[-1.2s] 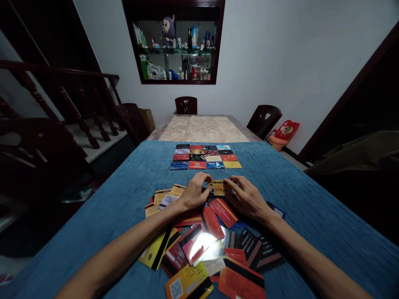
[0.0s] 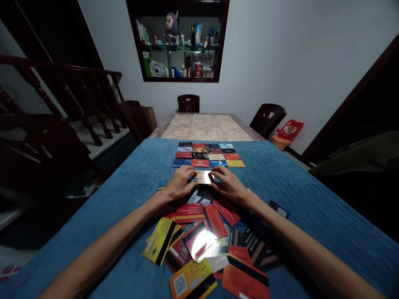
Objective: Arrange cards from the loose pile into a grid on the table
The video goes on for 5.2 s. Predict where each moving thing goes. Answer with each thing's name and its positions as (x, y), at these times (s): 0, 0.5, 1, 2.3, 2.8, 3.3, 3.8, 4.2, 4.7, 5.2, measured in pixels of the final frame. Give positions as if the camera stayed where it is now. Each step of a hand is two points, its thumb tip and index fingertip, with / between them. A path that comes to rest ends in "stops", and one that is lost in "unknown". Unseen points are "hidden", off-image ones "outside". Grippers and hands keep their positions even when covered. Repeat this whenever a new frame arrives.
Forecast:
gold VIP card: (203, 177) (182, 174) stops
left hand: (196, 183)/(198, 177) (177, 178)/(178, 174) (175, 176)/(178, 174) (181, 193)/(184, 185) (175, 194)/(176, 190) (171, 184)/(171, 187) (185, 193)/(181, 193) (187, 194)/(186, 191) (178, 187)/(181, 183) (178, 189)/(181, 187)
right hand: (211, 183)/(209, 180) (189, 178)/(188, 176) (187, 177)/(186, 175) (190, 196)/(189, 188) (189, 200)/(187, 190) (189, 195)/(188, 186) (181, 204)/(183, 188) (191, 195)/(183, 190) (200, 190)/(189, 183) (195, 193)/(189, 180)

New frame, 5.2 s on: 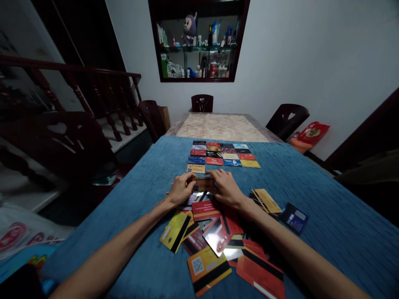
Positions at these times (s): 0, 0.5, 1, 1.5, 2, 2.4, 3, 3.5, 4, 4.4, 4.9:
gold VIP card: (203, 184) (199, 178) (195, 169) stops
left hand: (194, 182)/(197, 180) (190, 176)/(194, 172) (187, 172)/(189, 161) (189, 171)/(191, 166) (190, 170)/(191, 171) (190, 170)/(192, 171) (189, 171)/(191, 170) (195, 174)/(196, 176) (206, 207)/(202, 206) (206, 217)/(206, 206) (204, 209)/(206, 203)
right hand: (210, 187)/(204, 175) (208, 185)/(205, 172) (205, 174)/(201, 164) (203, 173)/(201, 167) (203, 173)/(202, 170) (202, 172)/(201, 170) (203, 171)/(200, 169) (211, 209)/(207, 197) (210, 218)/(206, 206) (211, 212)/(209, 203) (214, 208)/(212, 201)

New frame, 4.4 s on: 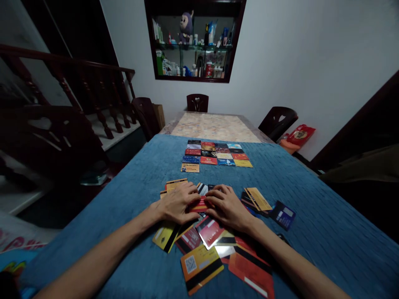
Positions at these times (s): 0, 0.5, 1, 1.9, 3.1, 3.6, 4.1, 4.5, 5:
red card with gold stripe: (200, 205) (201, 202) (204, 201) (205, 192) (213, 171) (213, 153) (212, 138) (211, 140) (210, 141)
left hand: (199, 217)/(200, 206) (198, 208)/(200, 202) (199, 199)/(199, 202) (193, 192)/(203, 185) (203, 179)/(211, 165) (206, 159)/(210, 153) (206, 143)/(208, 142) stops
right hand: (204, 211)/(203, 203) (207, 208)/(206, 201) (214, 200)/(208, 198) (215, 195)/(209, 188) (220, 178)/(216, 164) (220, 159)/(215, 149) (218, 143)/(216, 141) (215, 143)/(215, 143) (215, 145)/(214, 144)

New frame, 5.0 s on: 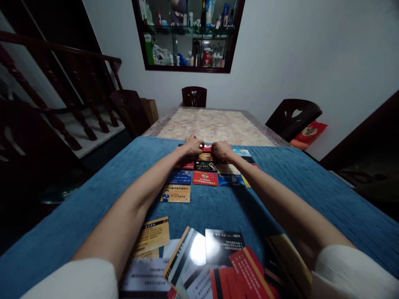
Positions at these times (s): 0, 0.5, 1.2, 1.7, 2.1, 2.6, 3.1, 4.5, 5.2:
red card with gold stripe: (254, 277) (254, 277) (254, 277) (254, 277) (254, 277) (255, 283) (248, 269) (231, 238) (226, 238)
left hand: (199, 152)/(203, 149) (199, 153)/(201, 152) (202, 156)/(207, 152) (204, 192)/(212, 185) (215, 233)/(228, 225) outside/(253, 284) outside/(238, 276) (204, 248)/(217, 247) (207, 248)/(223, 235)
right hand: (214, 151)/(213, 150) (213, 152)/(211, 150) (216, 154)/(212, 151) (226, 180)/(219, 175) (240, 225)/(230, 218) (248, 243)/(237, 235) (251, 247)/(234, 233) (254, 247)/(243, 239) (249, 248)/(237, 232)

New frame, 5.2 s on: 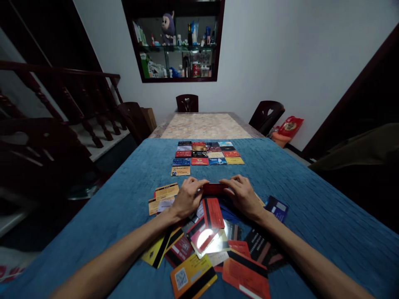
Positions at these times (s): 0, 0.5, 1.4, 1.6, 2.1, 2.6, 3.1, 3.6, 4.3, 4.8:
red card with gold stripe: (213, 189) (213, 189) (213, 185) (213, 185) (214, 180) (208, 157) (201, 143) stops
left hand: (202, 190)/(210, 182) (200, 188)/(208, 183) (200, 187)/(208, 179) (203, 189)/(209, 177) (206, 186)/(211, 173) (200, 165)/(203, 154) (196, 149)/(199, 143) (196, 145)/(198, 144) stops
right hand: (225, 188)/(219, 183) (223, 190)/(216, 181) (223, 190)/(215, 179) (223, 189)/(216, 177) (222, 185)/(217, 172) (214, 165)/(209, 153) (207, 147)/(204, 144) stops

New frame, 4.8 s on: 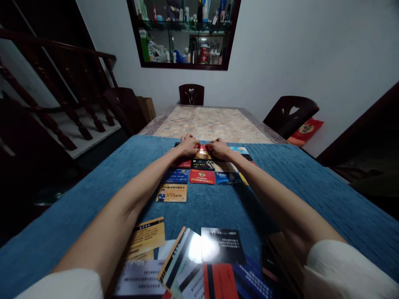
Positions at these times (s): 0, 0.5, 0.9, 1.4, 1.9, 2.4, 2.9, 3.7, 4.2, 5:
black card with white text: (223, 246) (223, 246) (223, 246) (223, 246) (223, 246) (223, 246) (222, 246) (223, 244) (227, 239) (238, 230)
left hand: (198, 149)/(200, 149) (200, 151)/(203, 149) (203, 166)/(209, 163) (195, 191)/(203, 186) (201, 222)/(212, 215) (204, 236)/(216, 231) (210, 266)/(212, 250) (211, 262)/(216, 248) (203, 239)/(216, 236) (207, 235)/(220, 220)
right hand: (212, 151)/(206, 148) (215, 151)/(208, 145) (214, 161)/(207, 156) (221, 183)/(214, 174) (237, 226)/(225, 215) (249, 253)/(235, 243) (239, 260)/(229, 238) (242, 259)/(230, 245) (249, 252)/(236, 232) (261, 248)/(255, 241)

